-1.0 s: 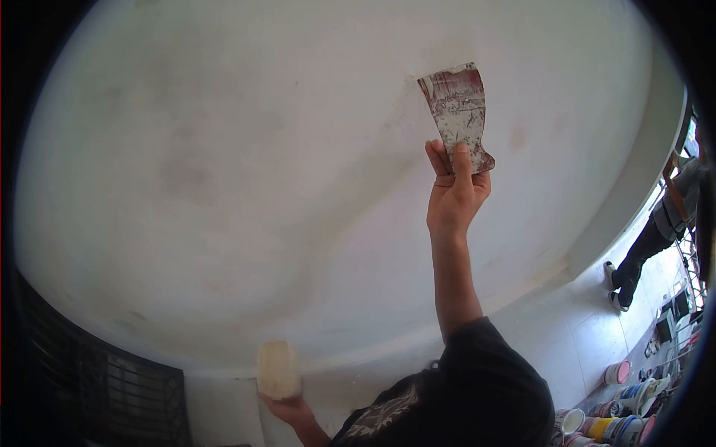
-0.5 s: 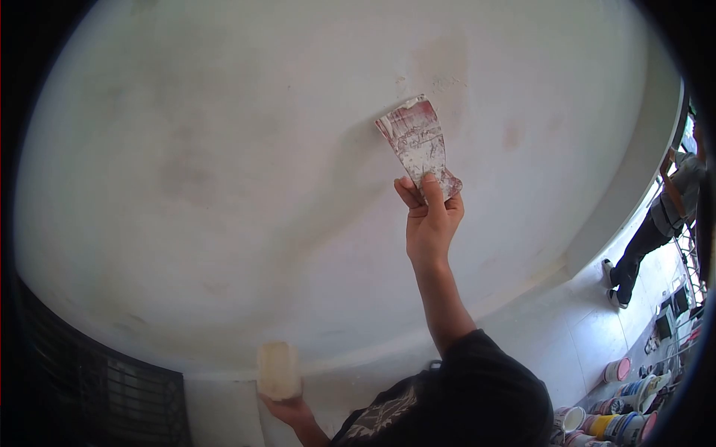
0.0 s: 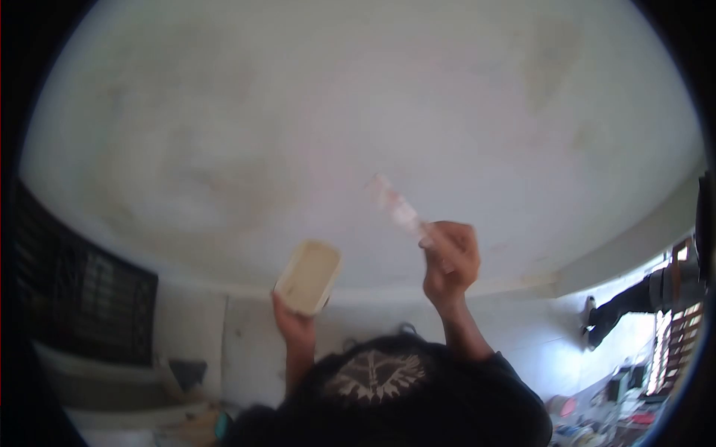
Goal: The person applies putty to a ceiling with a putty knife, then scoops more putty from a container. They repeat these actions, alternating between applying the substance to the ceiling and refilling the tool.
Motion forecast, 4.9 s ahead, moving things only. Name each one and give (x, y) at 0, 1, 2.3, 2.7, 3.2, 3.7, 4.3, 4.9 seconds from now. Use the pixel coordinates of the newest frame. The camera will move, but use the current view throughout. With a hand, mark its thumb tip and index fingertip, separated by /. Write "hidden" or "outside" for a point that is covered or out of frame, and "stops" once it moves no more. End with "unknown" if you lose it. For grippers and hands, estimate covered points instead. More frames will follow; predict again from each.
red metal putty knife: (401, 211) (397, 300) (366, 304) (397, 274) (356, 308) (385, 273) (375, 316) (482, 224)
cream plastic putty container: (308, 277) (353, 275) (345, 275) (340, 287) (346, 292) stops
left hand: (271, 293)/(288, 275) (305, 279)/(325, 265) (300, 283)/(320, 268) (305, 294)/(320, 280) (314, 295)/(330, 284) (308, 289)/(331, 278) (309, 291)/(330, 279) (302, 295)/(325, 281)
right hand: (423, 241)/(423, 225) (424, 319)/(412, 309) (392, 324)/(381, 310) (415, 287)/(416, 277) (371, 312)/(374, 308) (402, 295)/(400, 289) (408, 329)/(388, 320) (493, 263)/(483, 265)

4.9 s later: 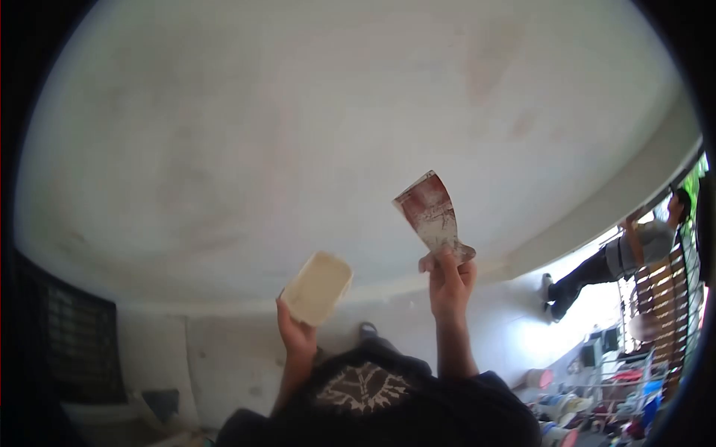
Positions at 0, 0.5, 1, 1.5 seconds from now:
red metal putty knife: (433, 217) (471, 118) (492, 96) (529, 116)
cream plastic putty container: (318, 288) (288, 301) (291, 302) (304, 286)
left hand: (278, 301)/(296, 285) (256, 320)/(271, 300) (261, 324)/(273, 304) (274, 305)/(285, 287)
right hand: (446, 248)/(438, 251) (463, 159)/(477, 137) (481, 133)/(494, 109) (532, 142)/(528, 137)

